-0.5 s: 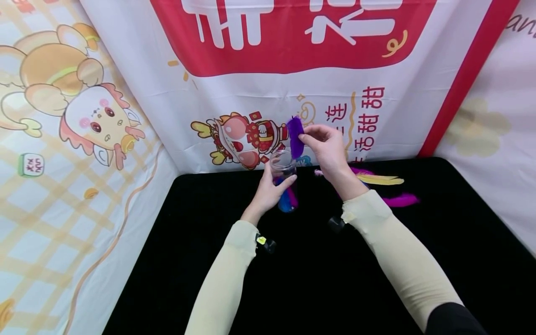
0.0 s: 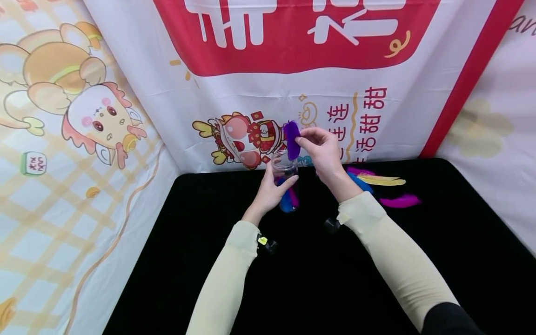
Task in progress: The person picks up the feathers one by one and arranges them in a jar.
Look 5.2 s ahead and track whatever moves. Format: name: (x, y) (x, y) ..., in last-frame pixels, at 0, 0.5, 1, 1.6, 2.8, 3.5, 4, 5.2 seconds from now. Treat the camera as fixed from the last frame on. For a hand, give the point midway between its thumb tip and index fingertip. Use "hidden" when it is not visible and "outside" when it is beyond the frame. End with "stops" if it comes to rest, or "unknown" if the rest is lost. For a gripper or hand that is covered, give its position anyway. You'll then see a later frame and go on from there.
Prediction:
dark purple feather: (292, 140) (286, 146) (283, 149) (290, 154) (285, 164) (290, 190) stops
right hand: (293, 137) (287, 142) (283, 144) (290, 150) (287, 154) (298, 157) (304, 163) (317, 174)

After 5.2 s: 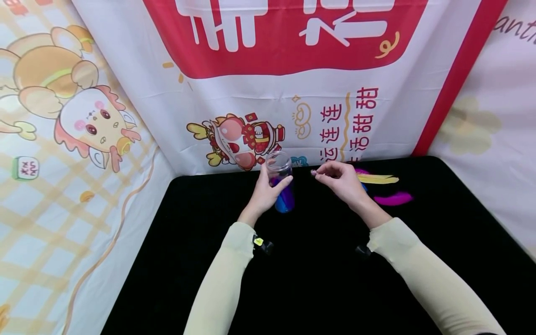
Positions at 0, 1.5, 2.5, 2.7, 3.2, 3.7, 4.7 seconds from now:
right hand: (311, 174) (341, 187) (379, 182) (386, 181) (395, 182) (393, 188) (387, 201)

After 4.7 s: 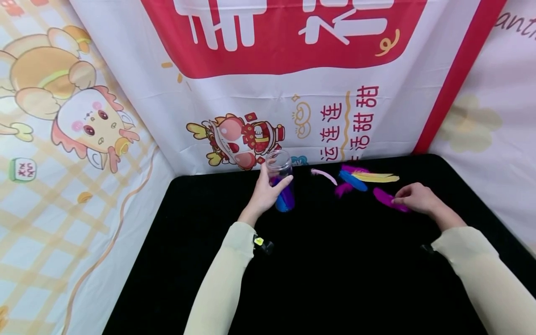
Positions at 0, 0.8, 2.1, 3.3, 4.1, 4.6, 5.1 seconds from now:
magenta feather: (391, 200) (390, 201) (386, 204) (379, 199) (371, 195) (364, 194) (359, 193)
right hand: (388, 200) (385, 203) (379, 204) (371, 199) (365, 193) (359, 192) (353, 191)

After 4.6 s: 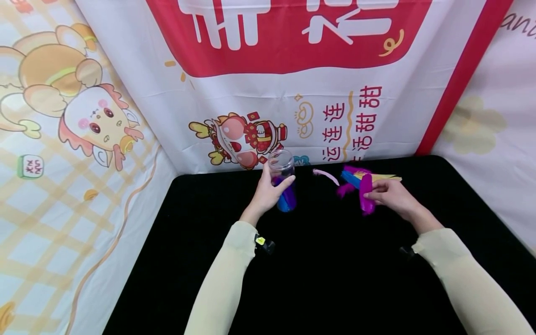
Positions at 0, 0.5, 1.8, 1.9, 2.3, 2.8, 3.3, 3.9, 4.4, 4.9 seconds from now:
magenta feather: (367, 195) (362, 193) (350, 190) (349, 190) (346, 189) (342, 188) (339, 187) (335, 184) (331, 180) (327, 175)
right hand: (361, 193) (355, 192) (344, 190) (344, 190) (343, 189) (338, 188) (335, 187) (328, 183) (325, 179) (320, 175)

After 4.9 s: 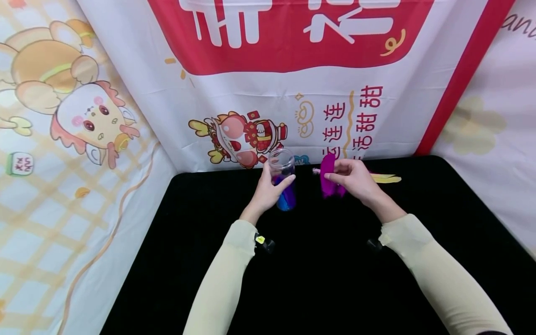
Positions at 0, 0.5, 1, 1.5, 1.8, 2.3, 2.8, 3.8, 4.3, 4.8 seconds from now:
magenta feather: (327, 175) (324, 174) (320, 168) (317, 164) (314, 160) (309, 151) (305, 145) (298, 140) (296, 140) (292, 142)
right hand: (321, 174) (318, 171) (314, 167) (311, 163) (309, 159) (304, 149) (299, 143) (293, 139) (289, 138) (285, 139)

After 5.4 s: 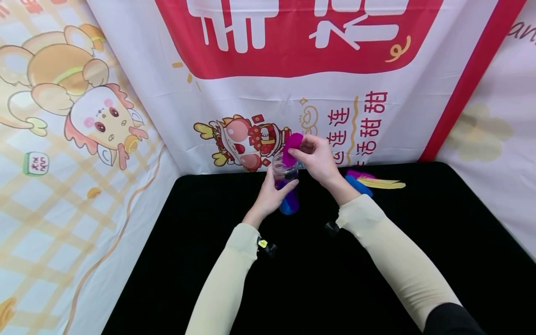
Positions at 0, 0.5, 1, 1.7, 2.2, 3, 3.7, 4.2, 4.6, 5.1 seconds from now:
magenta feather: (291, 150) (290, 202) stops
right hand: (286, 147) (286, 149) (288, 149) (304, 158) (316, 163) (333, 168) (349, 173) (354, 173) (358, 174) (358, 176)

